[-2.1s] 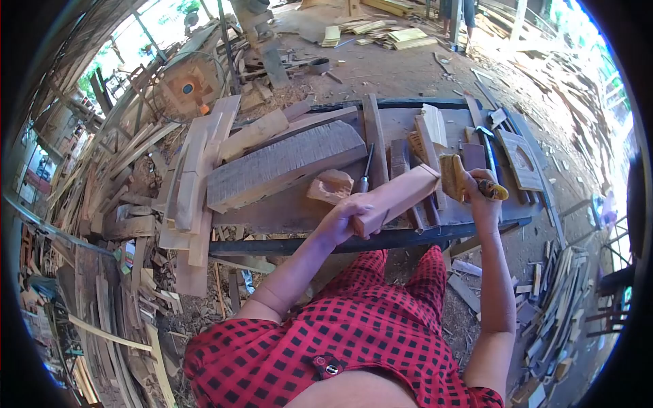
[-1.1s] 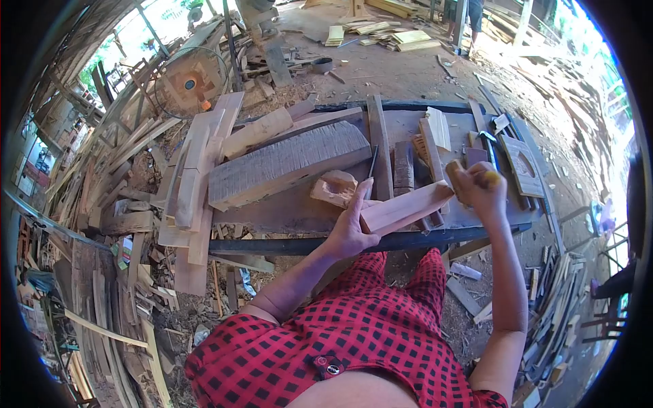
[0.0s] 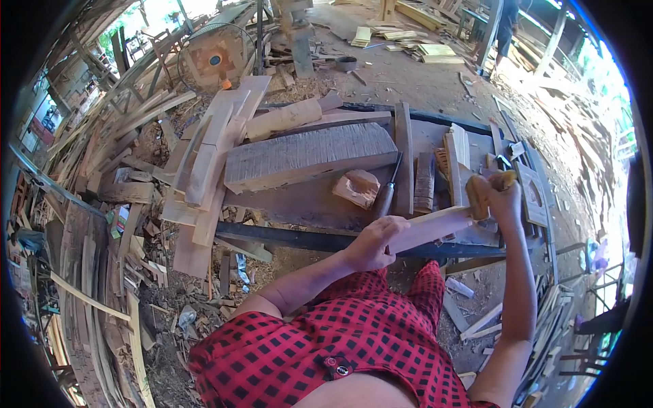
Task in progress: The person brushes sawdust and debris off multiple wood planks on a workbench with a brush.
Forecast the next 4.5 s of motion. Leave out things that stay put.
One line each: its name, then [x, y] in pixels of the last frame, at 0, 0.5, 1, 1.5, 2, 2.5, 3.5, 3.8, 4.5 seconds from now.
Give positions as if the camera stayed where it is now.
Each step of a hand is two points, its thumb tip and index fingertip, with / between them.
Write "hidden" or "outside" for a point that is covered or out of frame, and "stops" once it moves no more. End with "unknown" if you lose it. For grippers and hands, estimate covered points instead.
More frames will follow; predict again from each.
pinkish rectangular wood block: [428, 228] [436, 240] [432, 237] [431, 238] [426, 229] [419, 218] [475, 172] [480, 179] [476, 180]
wide brush with yellow handle: [485, 193] [445, 203] [491, 184] [469, 203] [515, 269] [438, 308] [441, 309] [441, 308] [451, 286]
left hand: [396, 251]/[408, 225] [399, 260]/[417, 242] [400, 261]/[414, 251] [395, 262]/[413, 246] [396, 252]/[403, 227] [403, 235]/[401, 211] [483, 181]/[471, 177] [492, 194]/[480, 193] [372, 137]/[359, 115]
right hand: [479, 178]/[488, 185] [442, 171]/[451, 180] [486, 165]/[496, 177] [482, 187]/[482, 195] [527, 253]/[524, 260] [428, 291]/[432, 290] [437, 289]/[440, 288] [436, 289]/[439, 288] [446, 285]/[445, 291]

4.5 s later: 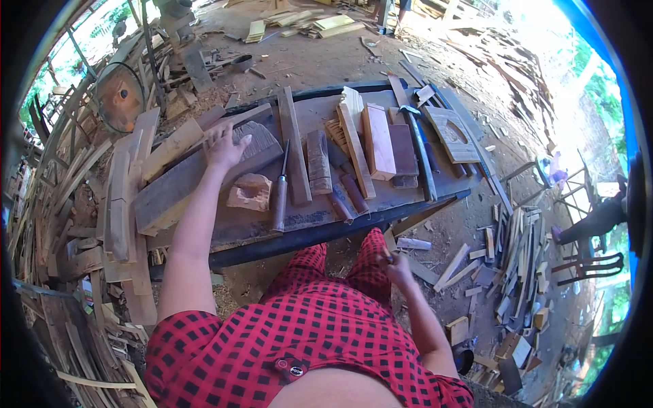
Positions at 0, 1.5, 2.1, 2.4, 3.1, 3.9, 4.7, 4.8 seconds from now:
wide brush with yellow handle: [390, 253] [432, 154] [433, 159] stops
right hand: [379, 257]/[381, 263] [431, 173]/[425, 159] [306, 213]/[311, 183] [308, 210]/[313, 183] [307, 196]/[311, 178] [311, 177]/[319, 157] [313, 170]/[332, 153] [316, 165]/[328, 151]

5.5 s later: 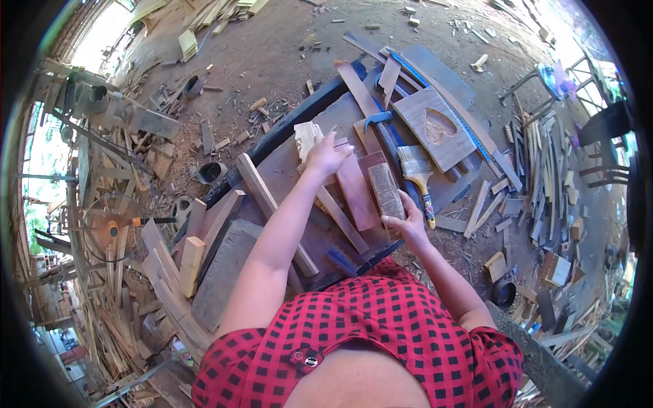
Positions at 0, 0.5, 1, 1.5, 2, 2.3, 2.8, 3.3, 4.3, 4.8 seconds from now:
pinkish rectangular wood block: [355, 186] [349, 190] [245, 250] [210, 298] [182, 337] [178, 352] stops
dark brown sanding block: [387, 194] [380, 198] [366, 199] [223, 274] [211, 303] [224, 298] [191, 300] [231, 296] [228, 296] [191, 303]
left hand: [350, 148]/[331, 133] [349, 148]/[334, 138] [234, 220]/[229, 209] [191, 289]/[198, 289] [194, 299]/[184, 299] [215, 284]/[211, 278] [184, 290]/[185, 287] [222, 281]/[218, 277] [218, 283]/[216, 280] [181, 295]/[180, 291]
right hand: [384, 219]/[394, 192] [378, 228]/[391, 192] [381, 225]/[383, 195] [251, 282]/[236, 253] [234, 296]/[213, 290] [240, 293]/[220, 286] [203, 302]/[191, 295] [248, 288]/[226, 282] [246, 289]/[228, 283] [197, 305]/[187, 299]

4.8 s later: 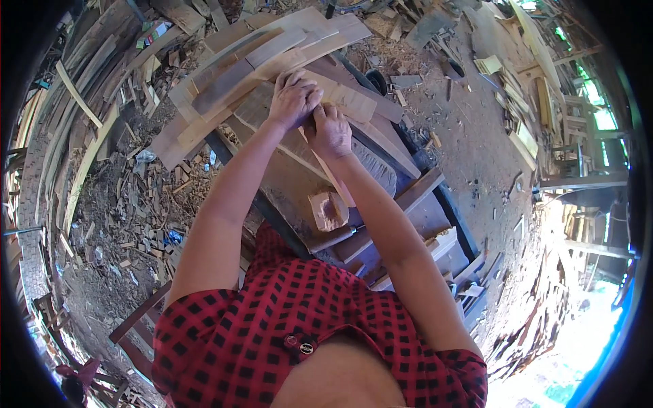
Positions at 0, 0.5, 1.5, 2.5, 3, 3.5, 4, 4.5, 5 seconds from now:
dark brown sanding block: [313, 114] [367, 209] [363, 216] [359, 204] [324, 119] [356, 190] [321, 141] [349, 179] [332, 143]
left hand: [319, 94]/[317, 88] [378, 194]/[374, 179] [375, 201]/[369, 186] [372, 185]/[368, 173] [331, 104]/[329, 99] [366, 169]/[362, 159] [327, 119]/[324, 112] [362, 163]/[356, 151] [339, 123]/[336, 115]
right hand: [308, 123]/[317, 107] [363, 221]/[370, 199] [361, 227]/[368, 205] [356, 212]/[365, 190] [315, 132]/[324, 112] [353, 198]/[361, 175] [319, 148]/[321, 125] [346, 187]/[352, 164] [326, 150]/[333, 128]

